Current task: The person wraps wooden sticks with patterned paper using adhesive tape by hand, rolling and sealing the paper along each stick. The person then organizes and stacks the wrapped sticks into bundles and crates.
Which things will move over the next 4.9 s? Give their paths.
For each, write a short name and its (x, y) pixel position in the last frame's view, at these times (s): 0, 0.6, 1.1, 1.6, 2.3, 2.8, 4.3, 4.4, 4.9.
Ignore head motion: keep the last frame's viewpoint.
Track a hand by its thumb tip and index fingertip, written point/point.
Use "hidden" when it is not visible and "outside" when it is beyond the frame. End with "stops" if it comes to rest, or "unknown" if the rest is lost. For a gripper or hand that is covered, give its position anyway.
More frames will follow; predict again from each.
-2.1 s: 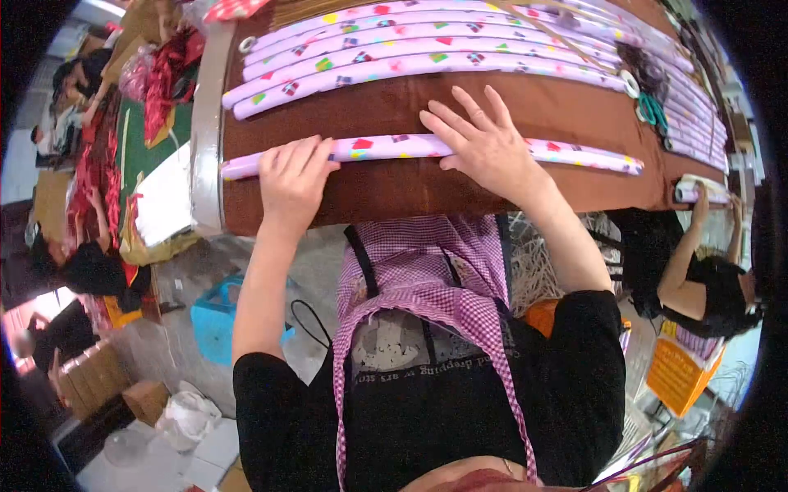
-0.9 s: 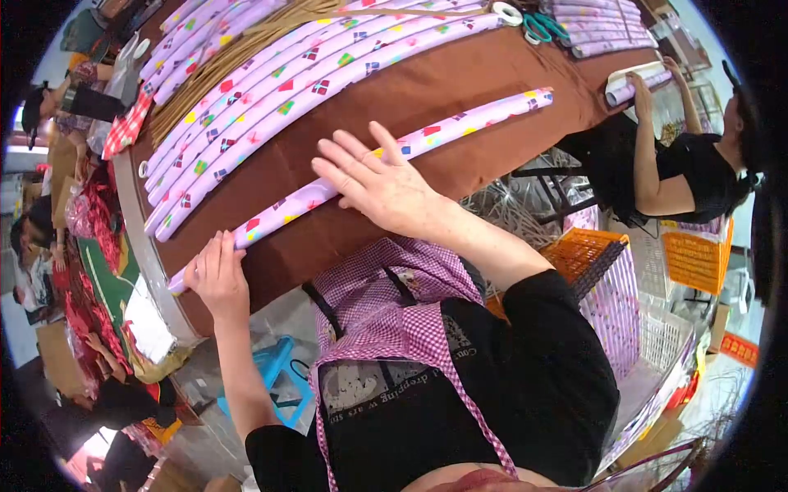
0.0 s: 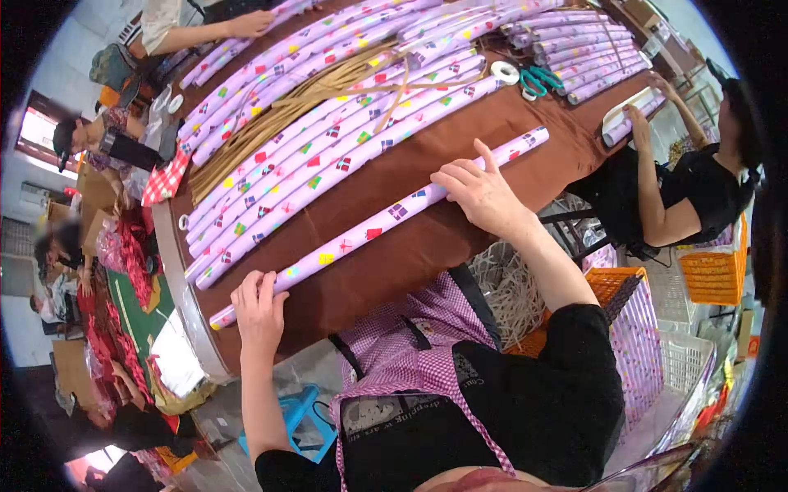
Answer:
purple patterned paper roll: (384, 220) (372, 177) (365, 170) (378, 167) (366, 166) stops
purple patterned paper roll: hidden hidden hidden hidden hidden (601, 400) (554, 353) (551, 353) (541, 349)
left hand: (281, 294)/(271, 275) (268, 259)/(259, 243) (266, 257)/(256, 240) (291, 239)/(280, 214) (463, 259)/(470, 237) (468, 266)/(472, 242) (514, 300)/(510, 298) (509, 302)/(504, 299) (504, 325)/(512, 309)
right hand: (455, 194)/(438, 177) (427, 153)/(416, 140) (430, 143)/(421, 124) (458, 156)/(451, 128) (599, 404)/(603, 402) (576, 381)/(584, 374) (539, 356)/(550, 344) (539, 358)/(548, 347) (534, 346)/(539, 341)

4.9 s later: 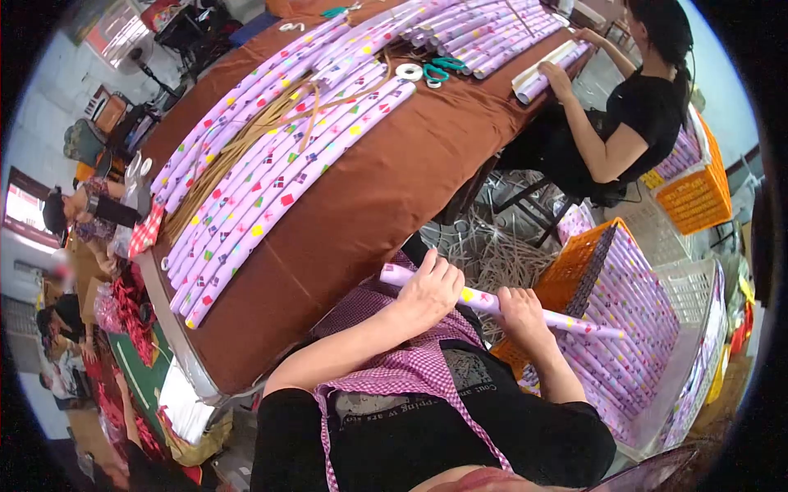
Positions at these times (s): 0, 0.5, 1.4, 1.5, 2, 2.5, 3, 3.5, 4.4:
purple patterned paper roll: (502, 306) (478, 305) (448, 223) (444, 219) (594, 212) (621, 315) (592, 376) (582, 392) (582, 392)
left hand: (451, 289)/(455, 271) (413, 289)/(410, 290) (412, 221)/(413, 216) (418, 213)/(420, 207) (500, 237)/(483, 224) (616, 308)/(608, 302) (592, 377)/(583, 373) (578, 396)/(580, 387) (581, 397)/(579, 390)
right hand: (499, 308)/(503, 302) (482, 308)/(487, 301) (454, 232)/(460, 223) (447, 228)/(454, 213) (578, 202)/(591, 180) (577, 417)/(564, 428) (573, 418)/(567, 412) (582, 416)/(574, 408) (584, 408)/(571, 411)

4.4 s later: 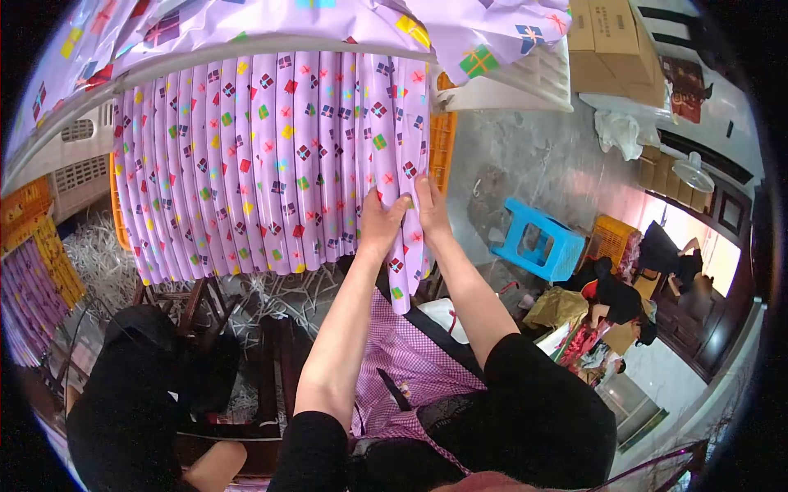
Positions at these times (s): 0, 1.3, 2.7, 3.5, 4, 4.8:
bunch of purple patterned paper rolls: (404, 178) (359, 218) outside outside outside outside
left hand: (404, 197)/(386, 184) (367, 270)/(349, 250) outside outside outside outside
right hand: (419, 178)/(417, 167) (393, 234)/(368, 235) outside outside outside outside

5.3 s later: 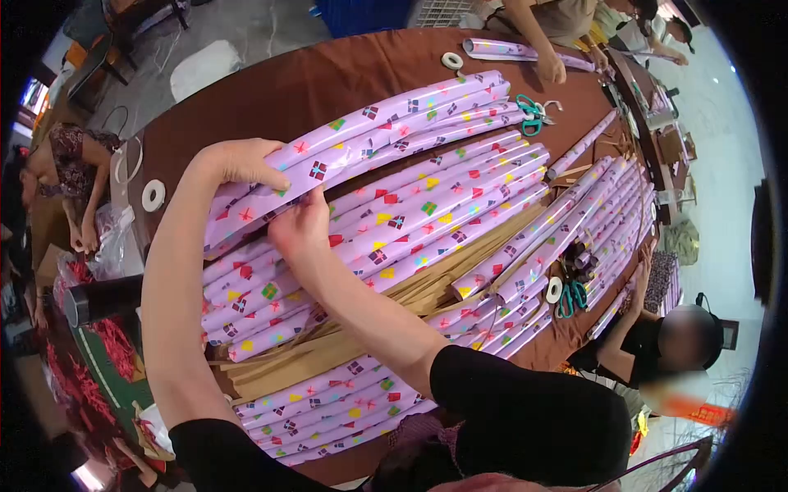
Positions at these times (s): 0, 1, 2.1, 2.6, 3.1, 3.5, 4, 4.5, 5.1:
bunch of purple patterned paper rolls: (345, 150) (338, 154) (333, 140) (333, 141) (330, 143) (330, 133) (335, 122) (324, 118) (324, 118)
loosely rolled purple patterned paper: hidden hidden hidden (344, 150) (341, 152) (356, 149) (388, 139) (429, 139) (400, 148)
left hand: (283, 189)/(291, 168) (271, 184)/(285, 164) (272, 166)/(268, 157) (274, 164)/(270, 153) (278, 148)/(267, 153) (281, 146)/(276, 129) (276, 132)/(278, 127) (266, 119)/(261, 123) (352, 180)/(356, 159)
right hand: (318, 172)/(292, 159) (272, 199)/(265, 198) (388, 122)/(371, 108) (391, 137)/(372, 121) (392, 137)/(375, 122) (409, 141)/(390, 121) (464, 137)/(450, 116) (499, 146)/(486, 126) (507, 178)/(497, 150)

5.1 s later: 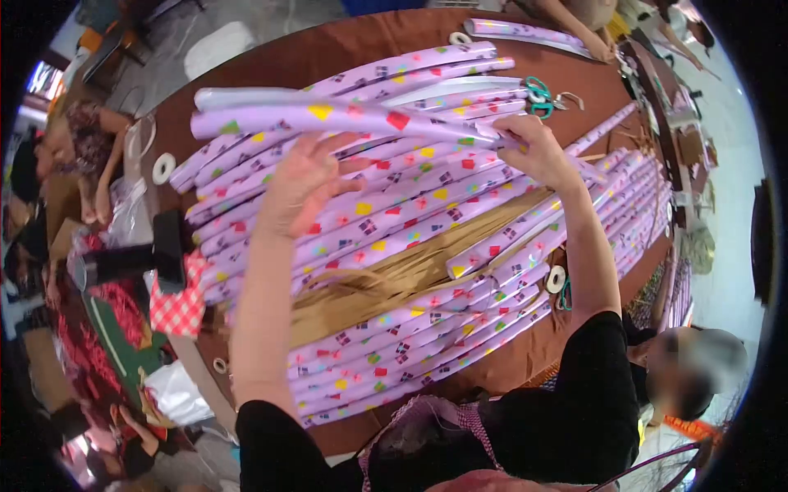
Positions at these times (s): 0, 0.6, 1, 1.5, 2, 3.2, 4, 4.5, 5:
loosely rolled purple patterned paper: (400, 124) (378, 224) (367, 260) (348, 184) (364, 151) hidden hidden hidden hidden
left hand: (335, 151)/(343, 131) (279, 253)/(295, 234) (300, 299)/(313, 274) (252, 236)/(265, 218) (306, 297)/(311, 285) (480, 367)/(483, 362) (564, 439)/(560, 439) (568, 446)/(565, 445) (521, 457)/(516, 453)
right hand: (504, 156)/(495, 127) (520, 161)/(511, 169) (496, 269)/(477, 227) (422, 185)/(400, 160) (379, 124)/(370, 112) (483, 359)/(475, 351) (490, 457)/(486, 456) (472, 460)/(468, 459) (480, 467)/(472, 464)

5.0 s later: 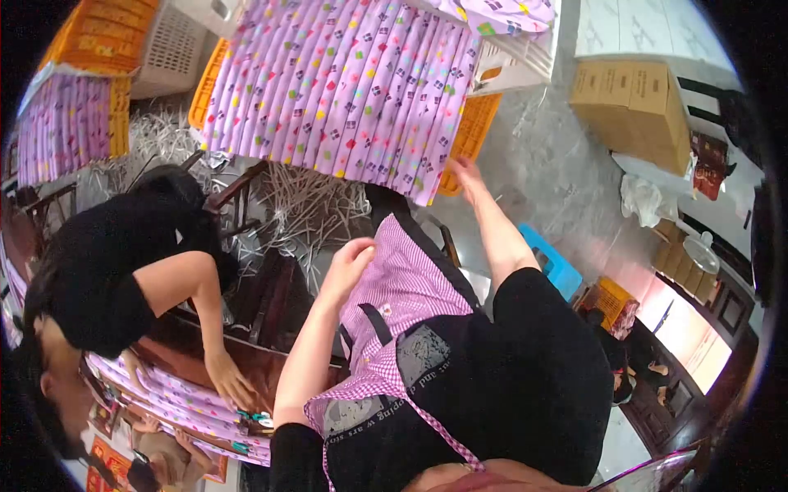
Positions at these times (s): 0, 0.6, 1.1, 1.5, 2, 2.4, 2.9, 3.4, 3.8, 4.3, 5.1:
bunch of purple patterned paper rolls: (446, 117) (442, 122) (448, 117) (426, 131) (332, 230) (269, 304) (246, 402) outside outside outside (196, 443)
left hand: (371, 248)/(372, 242) (422, 168)/(409, 164) (444, 169)/(422, 157) (429, 192)/(407, 167) (343, 313)/(304, 288) (301, 365)/(274, 361) (298, 442)/(272, 445) (299, 491)/outside outside (278, 484)/(275, 483) (215, 445)/(216, 439)
right hand: (445, 158)/(448, 157) (440, 142)/(437, 147) (446, 138)/(436, 142) (423, 158)/(409, 155) (335, 248)/(304, 243) (281, 325)/(256, 319) (270, 413)/(248, 392) outside outside (259, 486)/(262, 481) (197, 433)/(203, 425)

